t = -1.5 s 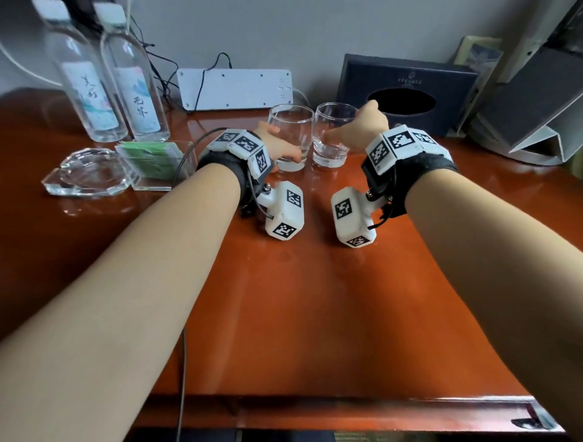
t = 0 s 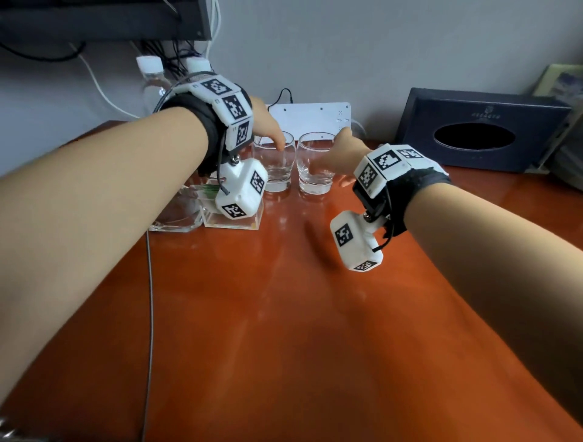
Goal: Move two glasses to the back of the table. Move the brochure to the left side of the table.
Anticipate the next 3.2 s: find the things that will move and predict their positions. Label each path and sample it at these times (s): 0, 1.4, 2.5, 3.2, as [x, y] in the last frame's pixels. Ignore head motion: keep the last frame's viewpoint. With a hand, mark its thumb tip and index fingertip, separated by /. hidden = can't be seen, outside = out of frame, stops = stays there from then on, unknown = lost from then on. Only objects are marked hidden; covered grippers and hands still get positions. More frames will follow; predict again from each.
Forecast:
clear drinking glass: [275, 162] [246, 151] hidden [270, 172]
clear drinking glass: [315, 164] [285, 161] [322, 179] [322, 179]
left hand: [286, 148]/[265, 130] [264, 124]/[246, 118] [438, 115]/[419, 112] [582, 129]/[551, 129]
right hand: [305, 165]/[340, 142] [281, 163]/[299, 140] [436, 173]/[431, 179] outside

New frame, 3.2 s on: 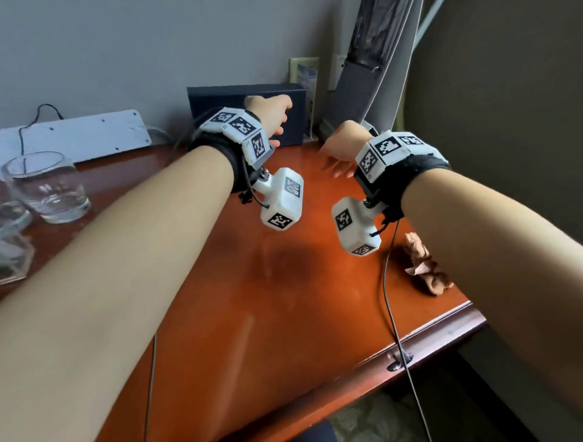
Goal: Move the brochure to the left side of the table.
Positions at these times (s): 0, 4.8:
large standing desk calendar: [373, 68] [378, 84]
left hand: [288, 105]/[279, 108] [314, 127]/[315, 142]
right hand: [323, 147]/[326, 160] [364, 113]/[360, 121]

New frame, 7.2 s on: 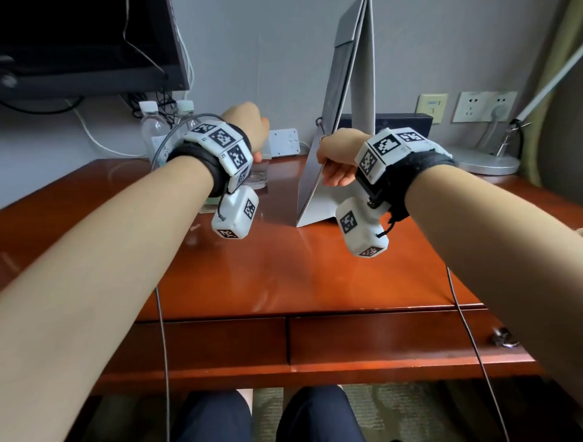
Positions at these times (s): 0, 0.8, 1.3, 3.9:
large standing desk calendar: [339, 114] [290, 112] [301, 51] [29, 140]
blue brochure in acrylic stand: [258, 91] [202, 65] [159, 45] hidden
left hand: [260, 121]/[256, 147] [228, 111]/[228, 138] [172, 73]/[178, 106] [9, 179]/[12, 200]
right hand: [332, 159]/[329, 155] [279, 150]/[275, 159] [287, 75]/[282, 86] [95, 150]/[96, 149]

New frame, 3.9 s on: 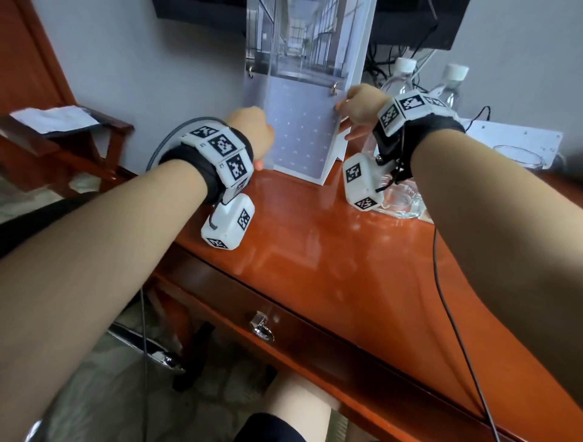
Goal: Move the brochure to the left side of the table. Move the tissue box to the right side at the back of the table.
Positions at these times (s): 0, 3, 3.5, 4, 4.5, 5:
large standing desk calendar: [301, 87] [310, 72] stops
right hand: [339, 109]/[335, 107] [483, 222]/[490, 223] [484, 226]/[494, 228] [515, 228]/[502, 227] outside/[573, 240] outside

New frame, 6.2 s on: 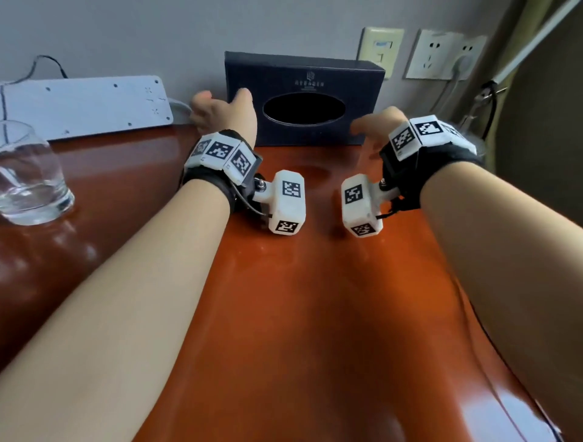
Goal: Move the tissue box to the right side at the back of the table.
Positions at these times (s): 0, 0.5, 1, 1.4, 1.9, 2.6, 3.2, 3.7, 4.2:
dark blue tissue box: [304, 102] [303, 101] [305, 103] [305, 111] [308, 133] [300, 128] [294, 147] [300, 147] [304, 143]
left hand: [246, 96]/[210, 98] [239, 127]/[236, 124] [233, 130]/[233, 119] [216, 120]/[221, 126] [198, 134]/[217, 143] [194, 134]/[217, 140] [202, 148]/[225, 158] [224, 121]/[235, 132] [232, 120]/[243, 129]
right hand: [349, 126]/[356, 131] [334, 110]/[353, 104] [335, 115]/[344, 115] [344, 123]/[352, 128] [353, 141]/[366, 146] [355, 131]/[372, 143] [363, 142]/[372, 138] [389, 144]/[385, 144] [389, 144]/[383, 145]

